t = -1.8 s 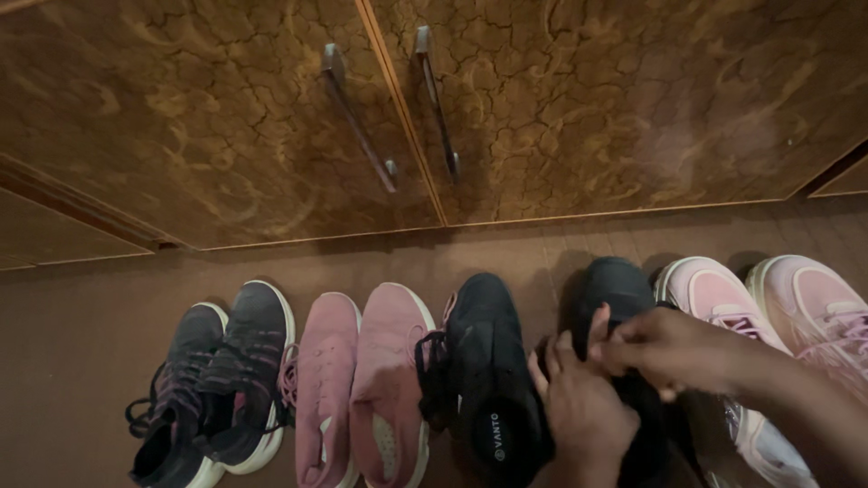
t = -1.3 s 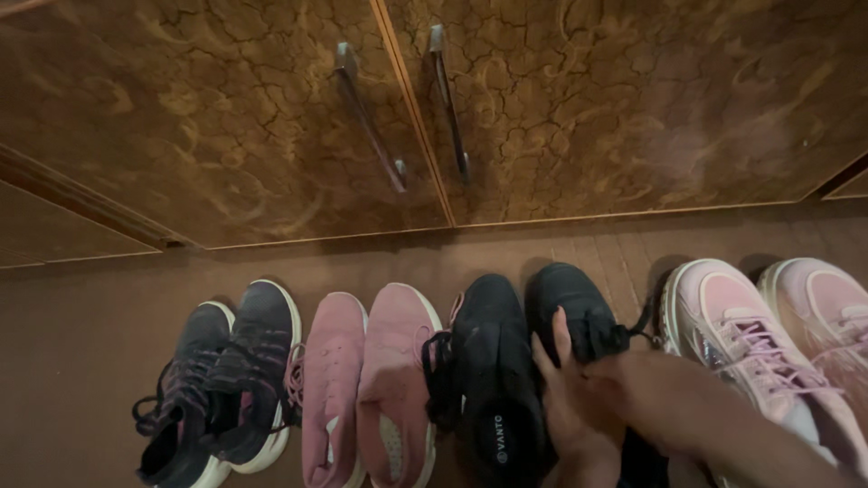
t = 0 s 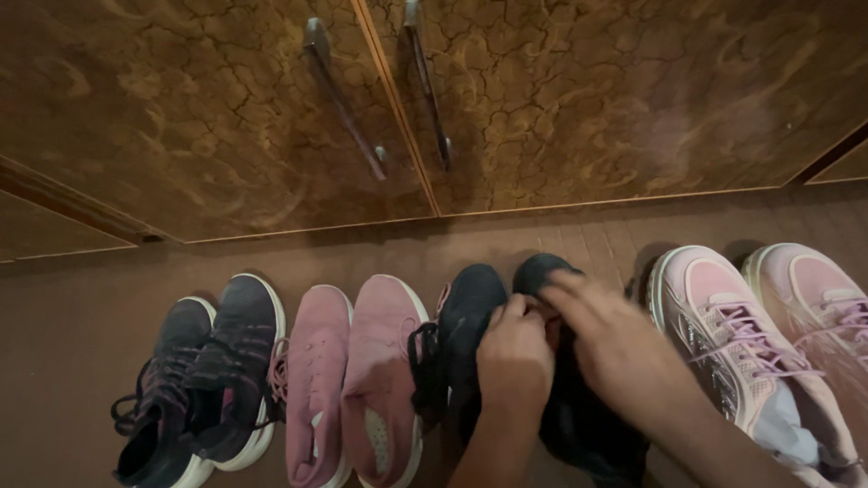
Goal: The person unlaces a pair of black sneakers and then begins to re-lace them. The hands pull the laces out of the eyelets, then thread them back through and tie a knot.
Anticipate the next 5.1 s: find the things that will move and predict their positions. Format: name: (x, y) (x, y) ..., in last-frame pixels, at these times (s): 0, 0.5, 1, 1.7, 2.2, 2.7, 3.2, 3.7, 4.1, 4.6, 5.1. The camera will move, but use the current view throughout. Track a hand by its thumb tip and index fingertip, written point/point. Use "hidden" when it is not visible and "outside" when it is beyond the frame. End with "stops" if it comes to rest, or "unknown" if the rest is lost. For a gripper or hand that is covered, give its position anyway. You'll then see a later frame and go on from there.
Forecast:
black shoelace: (553, 319) (572, 314) (554, 314) (566, 308) (601, 314) (591, 307) (593, 306) (587, 315) (598, 313) (612, 273) (578, 297)
left hand: (553, 322)/(549, 314) (573, 355)/(551, 308) (569, 358)/(538, 305) (525, 294)/(528, 302) (596, 228)/(597, 243) (557, 331)/(546, 302) (567, 333)/(559, 303) (546, 329)/(543, 316) (564, 317)/(546, 309) (554, 302)/(547, 298) (490, 286)/(505, 283)
right hand: (591, 337)/(559, 282) (564, 324)/(561, 308) (556, 309)/(544, 310) (557, 359)/(562, 303) (587, 341)/(601, 309) (601, 332)/(609, 301) (604, 328)/(596, 310) (605, 343)/(614, 285) (603, 344)/(614, 293) (654, 287)/(668, 284) (590, 330)/(594, 316)

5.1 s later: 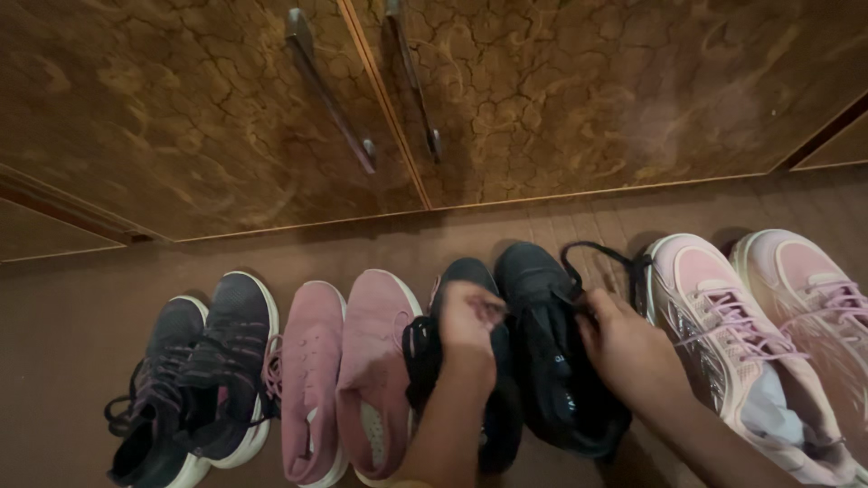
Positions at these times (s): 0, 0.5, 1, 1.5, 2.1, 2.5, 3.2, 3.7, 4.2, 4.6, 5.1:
black sneaker: (559, 350) (557, 347) (561, 348) (557, 349) (561, 348) (565, 348) (566, 348) (565, 347) (566, 350) (581, 353) (570, 352)
black shoelace: (570, 287) (557, 295) (586, 277) (517, 300) (513, 284) (521, 270) (468, 277) (467, 268) (473, 270) (504, 277) (586, 279)
left hand: (482, 278)/(498, 275) (453, 272)/(447, 273) (544, 305)/(543, 300) (409, 273)/(392, 262) (558, 305)/(553, 303) (478, 221)/(468, 213) (558, 306)/(552, 310) (540, 306)/(503, 268) (559, 339)/(520, 277) (561, 321)/(530, 272) (567, 317)/(508, 278)
right hand: (581, 319)/(586, 305) (587, 324)/(590, 312) (583, 328)/(584, 315) (585, 328)/(585, 311) (586, 328)/(584, 310) (580, 323)/(584, 313) (582, 313)/(591, 308) (567, 308)/(575, 298) (545, 302)/(549, 295) (545, 315)/(558, 299) (646, 224)/(662, 219)

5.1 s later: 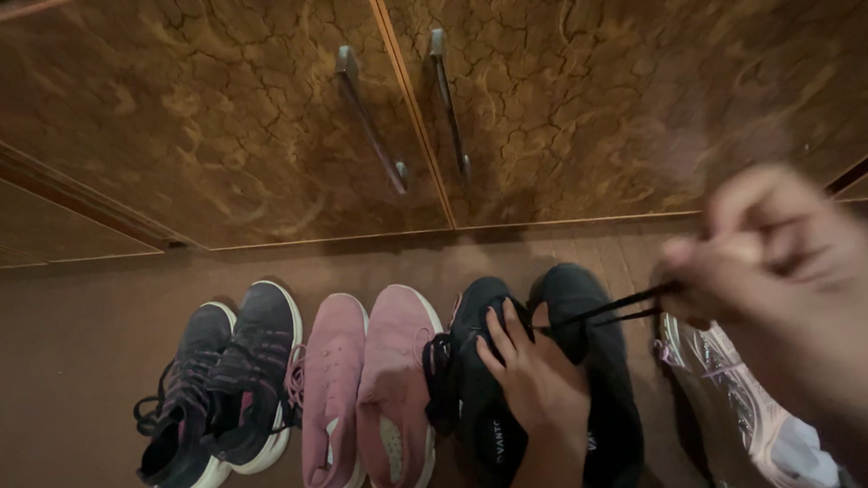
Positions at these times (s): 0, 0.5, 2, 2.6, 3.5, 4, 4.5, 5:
black shoelace: (617, 306) (653, 301) (610, 278) (661, 294) (605, 288) (634, 264) (610, 295) (610, 292)
left hand: (591, 341)/(532, 299) (560, 349)/(536, 296) (579, 344)/(534, 307) (568, 337)/(557, 312) (577, 343)/(550, 311) (570, 348)/(545, 312) (601, 346)/(566, 314) (603, 351)/(569, 315)
right hand: (680, 254)/(696, 250) (582, 338)/(570, 315) (561, 346)/(573, 365) (763, 198)/(795, 242) (598, 319)/(597, 337) (706, 157)/(693, 181) (628, 338)/(617, 314) (610, 322)/(616, 321)

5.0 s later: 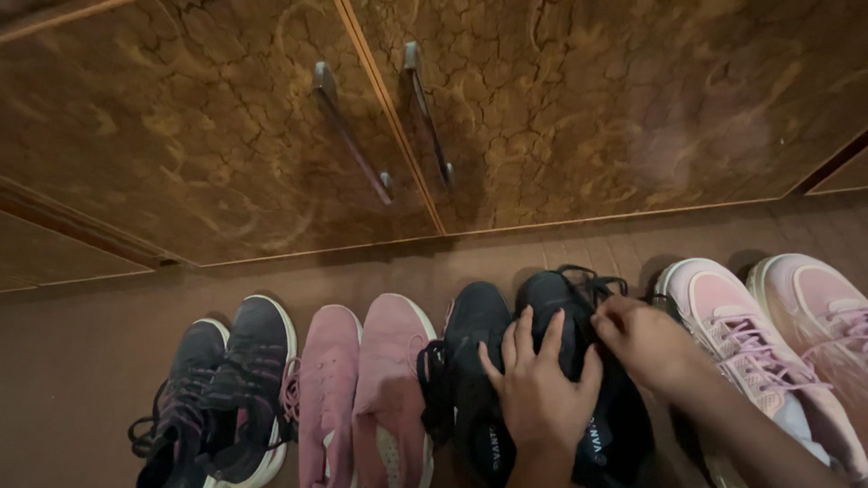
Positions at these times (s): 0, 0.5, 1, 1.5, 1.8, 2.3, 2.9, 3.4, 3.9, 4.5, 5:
black sneaker: (589, 380) (596, 376) (593, 383) (601, 381) (590, 378) (594, 383) (628, 390) stops
black shoelace: (597, 290) (601, 293) (592, 292) (669, 288) (618, 272) (632, 322) (711, 348) stops
light pink chunky sneaker: (746, 366) (746, 366) (746, 366) (746, 366) (746, 366) (746, 366) (761, 388) (768, 384) (754, 384) stops
pink shoelace: (749, 347) (749, 347) (749, 347) (749, 347) (749, 347) (749, 347) (756, 350) (787, 351) (754, 337) (744, 345) (734, 359)
left hand: (592, 350)/(558, 315) (621, 364)/(578, 307) (629, 373)/(586, 325) (622, 357)/(587, 320) (617, 355)/(587, 309) (613, 368)/(591, 314) (780, 420)/(779, 370) (761, 382)/(749, 376) (792, 362)/(771, 356) (758, 389)/(739, 370) (739, 398)/(712, 379)
right hand: (600, 321)/(606, 319) (598, 326)/(615, 342) (600, 315)/(623, 325) (632, 285)/(635, 280) (625, 347)/(597, 302) (645, 400)/(620, 359) (801, 430)/(769, 387) (839, 437)/(793, 410) (791, 370)/(786, 370) (798, 345)/(774, 344) (834, 370)/(861, 339)

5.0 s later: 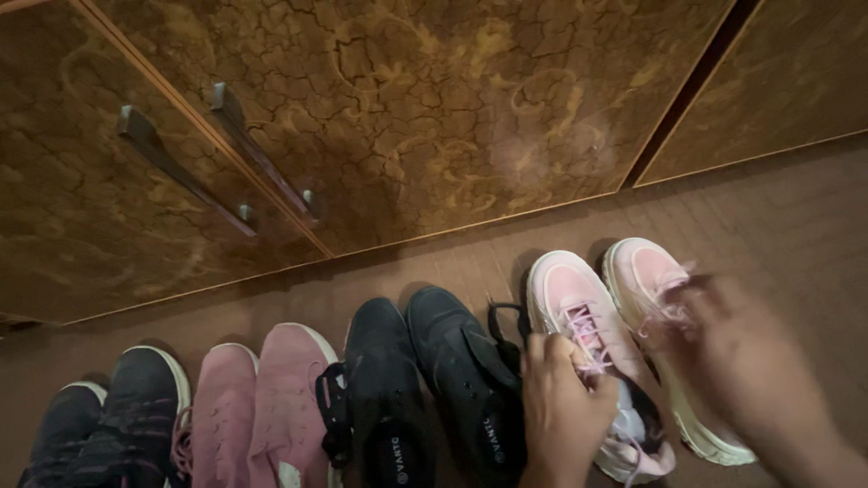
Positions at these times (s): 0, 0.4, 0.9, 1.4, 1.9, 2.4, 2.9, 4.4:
pink shoelace: (589, 336) (592, 333) (591, 322) (593, 330) (600, 322) (596, 325) (599, 326) (583, 325)
left hand: (597, 370)/(576, 357) (545, 330)/(563, 337) (519, 293)/(517, 277) (609, 386)/(573, 317) (638, 396)/(609, 338) (629, 402)/(602, 338) (633, 399)/(604, 346) (598, 377)/(566, 329)
right hand: (664, 333)/(681, 303) (626, 360)/(648, 353) (627, 358)/(636, 345) (615, 348)/(616, 330) (682, 295)/(666, 294) (630, 379)/(628, 366) (694, 272)/(680, 282) (604, 364)/(591, 327)

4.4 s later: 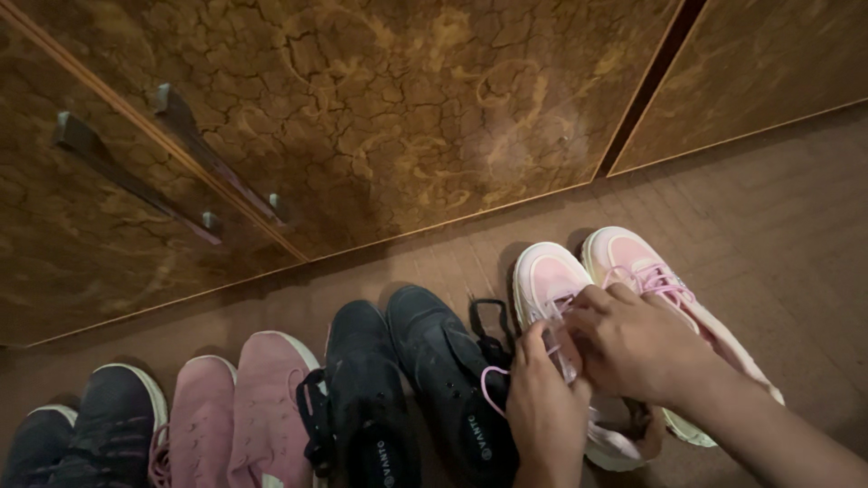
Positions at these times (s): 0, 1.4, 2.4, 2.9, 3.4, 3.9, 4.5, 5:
pink shoelace: (559, 317) (562, 318) (574, 331) (573, 319) (574, 324) (584, 321) (589, 339) (573, 326)
right hand: (581, 355)/(567, 318) (572, 340)/(571, 339) (629, 372)/(602, 375) (635, 340)/(635, 296) (619, 330)/(610, 324) (619, 336)/(620, 331) (605, 480)/(587, 474) (594, 403)/(597, 395)

